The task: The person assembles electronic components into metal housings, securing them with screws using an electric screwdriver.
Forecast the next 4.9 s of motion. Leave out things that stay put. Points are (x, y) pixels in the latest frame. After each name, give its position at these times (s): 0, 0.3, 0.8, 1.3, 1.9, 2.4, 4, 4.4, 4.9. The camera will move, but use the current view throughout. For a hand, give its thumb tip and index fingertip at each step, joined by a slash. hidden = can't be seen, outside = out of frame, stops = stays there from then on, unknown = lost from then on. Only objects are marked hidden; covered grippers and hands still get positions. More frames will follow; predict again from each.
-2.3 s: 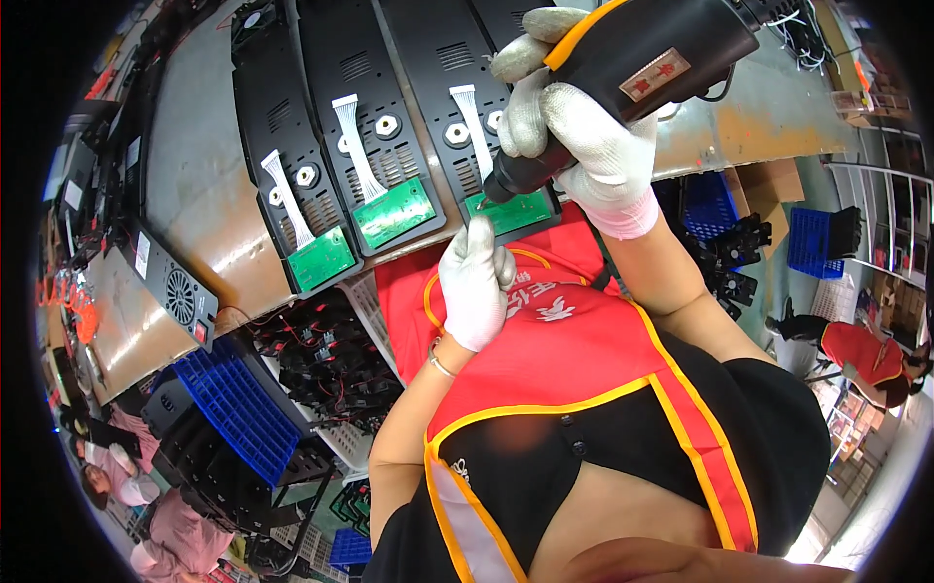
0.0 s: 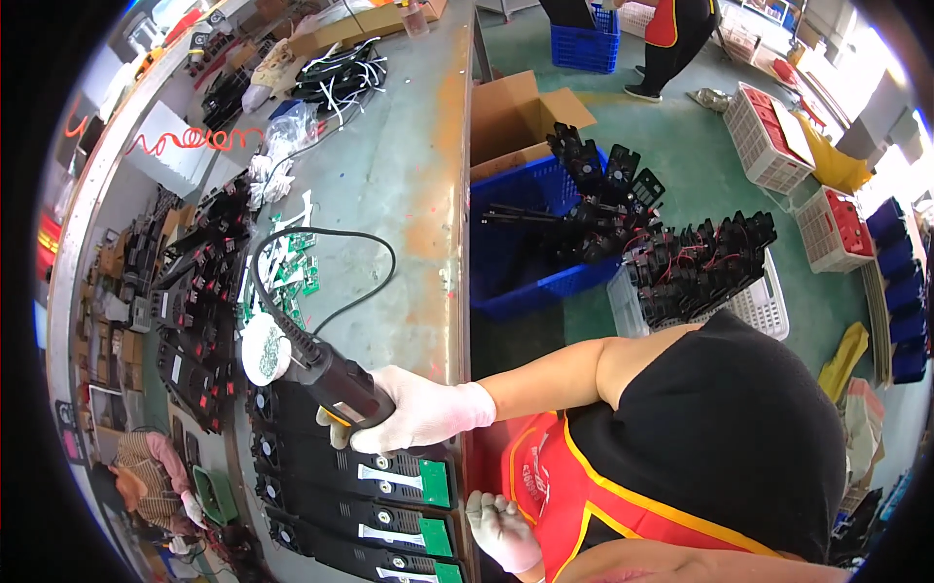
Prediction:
black and orange electric screwdriver: (340, 389) (347, 405) (351, 391) (361, 473) (368, 486) (366, 502) (400, 304) stops
left hand: (481, 504)/(473, 495) (472, 513)/(488, 504) (466, 525)/(469, 508) (470, 529)/(478, 516) (474, 517)/(469, 507) (470, 519)/(471, 510) (461, 527)/(423, 538) (462, 525)/(420, 528) (447, 533)/(421, 534)
right hand: (362, 449)/(329, 422) (367, 462)/(336, 438) (364, 460)/(336, 436) (360, 485)/(318, 471) (373, 506)/(332, 492) (373, 526)/(333, 499) (381, 269)/(367, 279) stops

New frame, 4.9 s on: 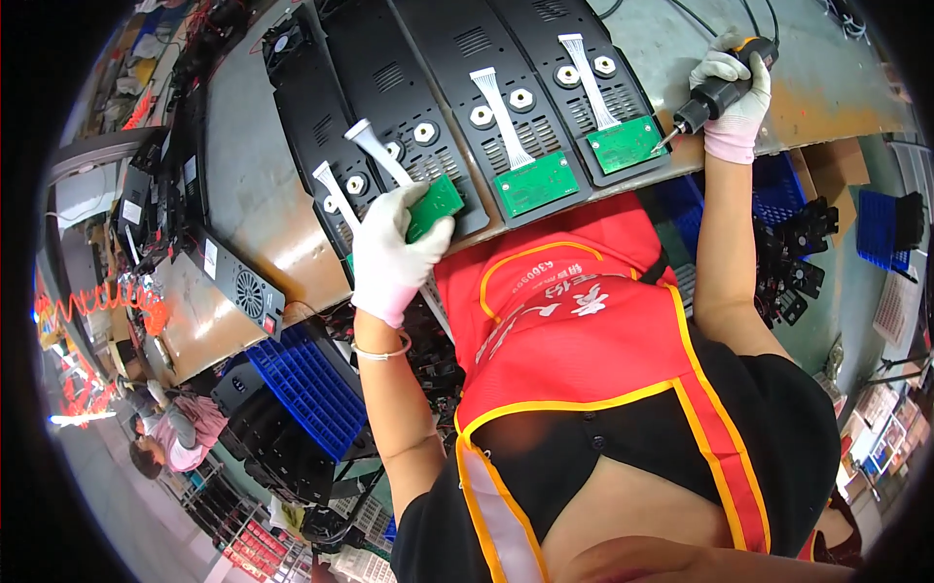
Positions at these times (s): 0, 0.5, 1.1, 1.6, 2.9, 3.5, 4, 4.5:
black and orange electric screwdriver: (724, 86) (723, 87) (721, 84) (720, 78) (423, 71) (411, 99) (403, 87) (408, 77)
green circuit board with white ribbon cable: (428, 210) (440, 212) (442, 213) (444, 212) (450, 210) (442, 212) stops
left hand: (446, 222)/(422, 190) (455, 228)/(436, 190) (451, 234)/(438, 193) (456, 231)/(441, 193) (460, 230)/(444, 191) (422, 257)/(455, 240) (426, 218)/(443, 242) (432, 218)/(446, 229)
right hand: (759, 62)/(735, 38) (757, 63)/(732, 34) (756, 61)/(733, 38) (751, 53)/(734, 29) (372, 116)/(356, 57) (377, 168)/(323, 128) (356, 157)/(327, 119) (359, 147)/(341, 118)

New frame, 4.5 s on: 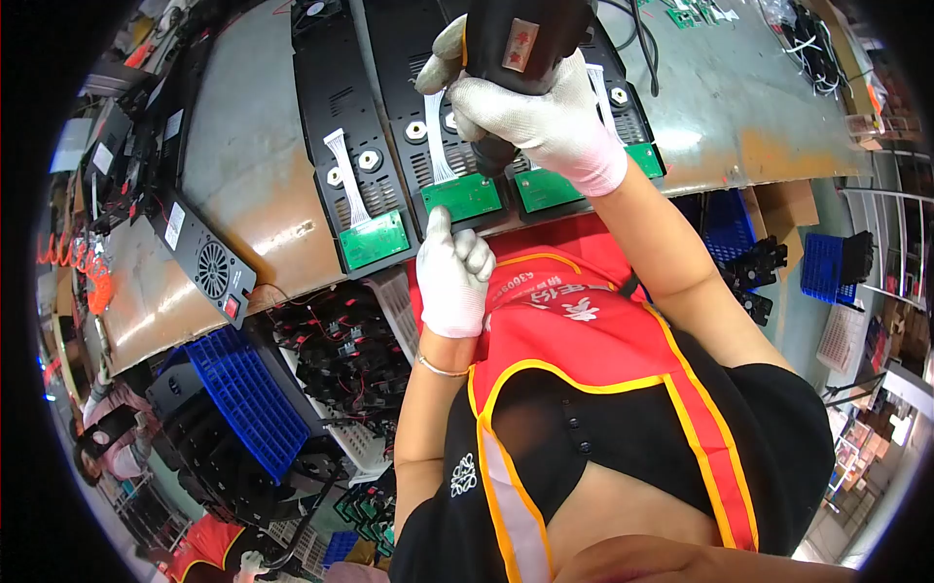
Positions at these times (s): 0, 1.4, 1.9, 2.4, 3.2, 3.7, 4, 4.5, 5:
black and orange electric screwdriver: (521, 47) (664, 145) (658, 146) (647, 149) (525, 49) (465, 42) (445, 45) (405, 61) (398, 62)
left hand: (437, 209)/(449, 222) (492, 263)/(507, 249) (489, 250)/(507, 257) (483, 245)/(510, 256) (435, 254)/(450, 271) (442, 226)/(451, 260) (440, 224)/(451, 263) (449, 221)/(451, 254) (448, 221)/(453, 255)
right hand: (451, 92)/(434, 63) (626, 146)/(610, 79) (624, 150)/(599, 78) (611, 148)/(592, 143) (472, 61)/(471, 5) (405, 72)/(396, 8) (384, 91)/(381, 36) (347, 127)/(329, 87) (341, 121)/(319, 63)

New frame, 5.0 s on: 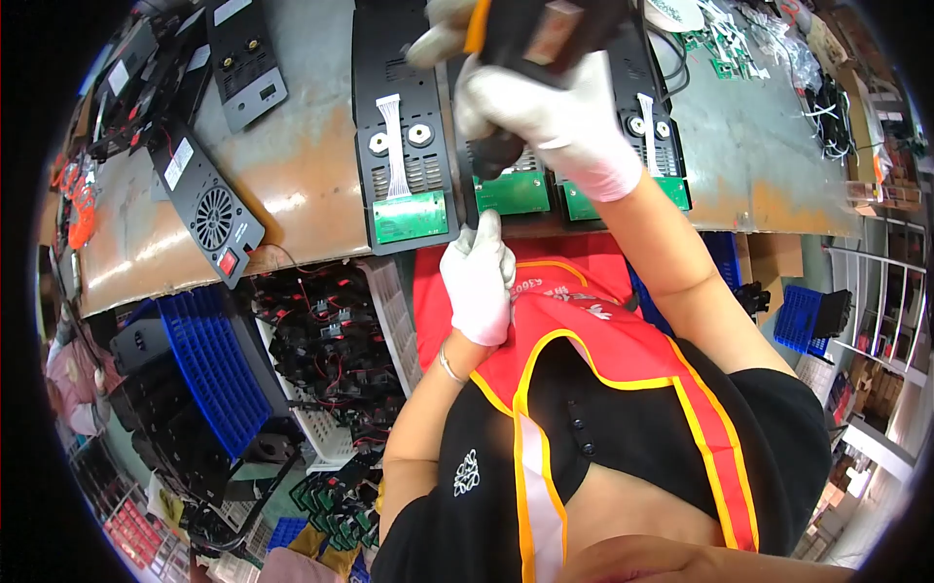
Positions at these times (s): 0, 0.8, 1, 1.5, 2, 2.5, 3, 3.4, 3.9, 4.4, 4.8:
black and orange electric screwdriver: (543, 41) (714, 184) (715, 198) (723, 204) (728, 206) (719, 194) (685, 168) (669, 167) (672, 162) (670, 159) (688, 135)
left hand: (487, 213)/(484, 248) (499, 272)/(513, 277) (516, 270)/(526, 272) (545, 275)/(548, 276) (523, 256)/(537, 269) (513, 252)/(525, 248) (469, 247)/(496, 248) (482, 254)/(501, 243) (462, 246)/(500, 242) (476, 255)/(501, 250) (411, 257)/(438, 260)
right hand: (470, 75)/(448, 10) (696, 186)/(683, 124) (692, 204)/(679, 142) (697, 208)/(695, 150) (700, 209)/(708, 144) (692, 197)/(697, 125) (674, 165)/(668, 84) (651, 172)/(640, 83) (639, 164)/(630, 78) (652, 177)/(632, 80) (679, 128)/(664, 69)

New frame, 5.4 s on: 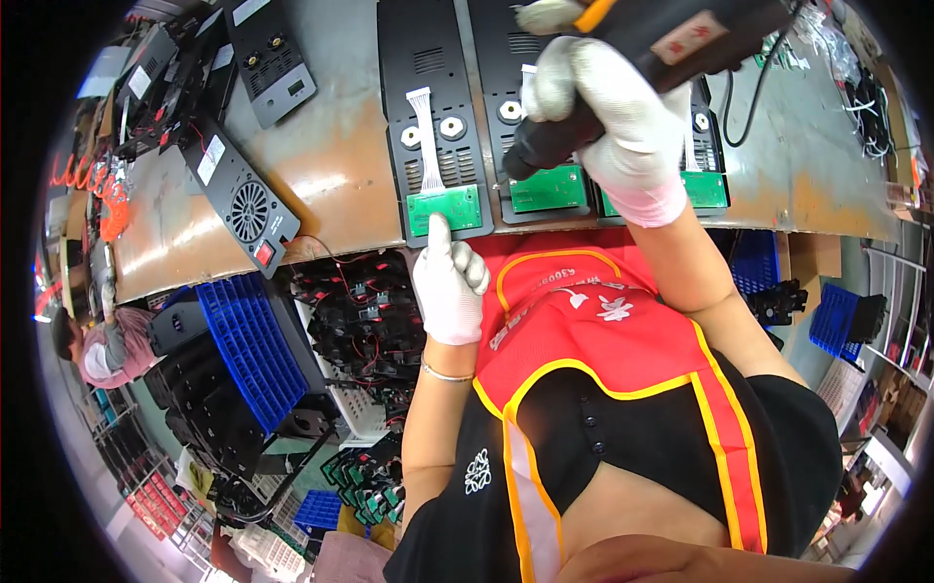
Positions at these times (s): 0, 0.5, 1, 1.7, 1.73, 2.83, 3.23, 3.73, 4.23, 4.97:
black and orange electric screwdriver: (649, 55) (674, 50) (686, 66) (549, 45) (547, 45) (501, 65) (509, 64) (496, 78) (494, 70) (488, 61)
left hand: (428, 217)/(442, 267) (441, 253)/(429, 235) (464, 232)/(447, 184) (471, 229)/(449, 186) (471, 228)/(450, 186) (414, 215)/(410, 220) (416, 217)/(414, 226) (412, 217)/(403, 219) (402, 219)/(417, 255) (440, 207)/(448, 251)
right hand: (591, 49)/(565, 61) (632, 43)/(596, 4) (627, 72)/(604, 36) (475, 68)/(474, 5) (470, 71)/(470, 7) (426, 124)/(405, 58) (428, 120)/(406, 48) (423, 130)/(393, 61) (426, 131)/(398, 57) (414, 118)/(392, 62)

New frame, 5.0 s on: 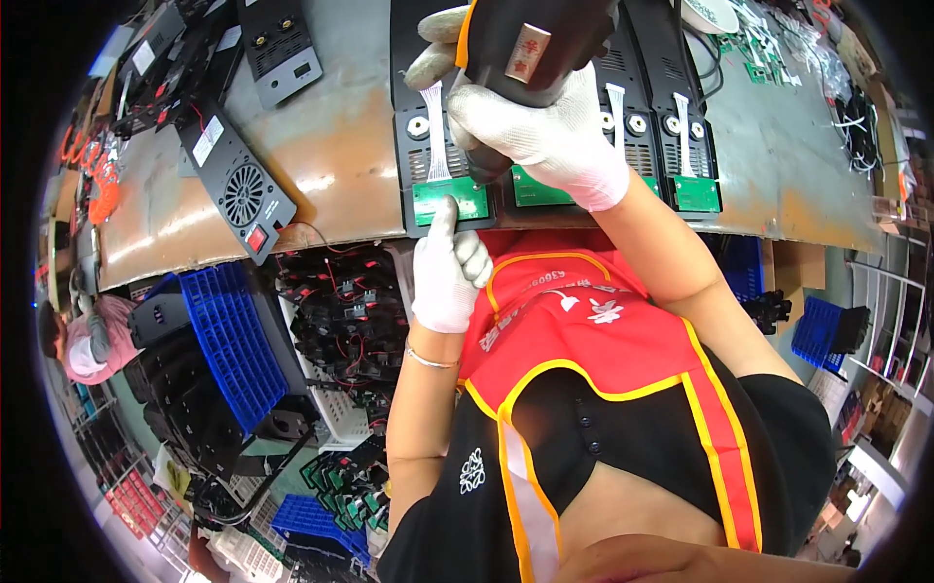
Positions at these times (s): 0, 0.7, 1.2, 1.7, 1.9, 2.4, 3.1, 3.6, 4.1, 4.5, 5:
black and orange electric screwdriver: (521, 51) (498, 47) (615, 30) (704, 121) (711, 129) (701, 150) (678, 152) (679, 151) (677, 152) (683, 161) (684, 156)
left hand: (443, 199)/(448, 244) (465, 202)/(460, 239) (467, 199)/(457, 245) (488, 255)/(501, 251) (512, 252)/(524, 264) (516, 256)/(527, 243) (504, 253)/(521, 251) (505, 241)/(524, 251) (506, 240)/(525, 252) (498, 237)/(519, 238) (508, 239)/(525, 239)
right hand: (444, 96)/(428, 41) (434, 109)/(421, 49) (540, 52)/outside (692, 128)/(664, 50) (703, 127)/(674, 57) (659, 149)/(640, 85) (632, 160)/(612, 86) (608, 151)/(584, 127) (632, 168)/(620, 85) (642, 173)/(634, 89) (647, 167)/(641, 84)

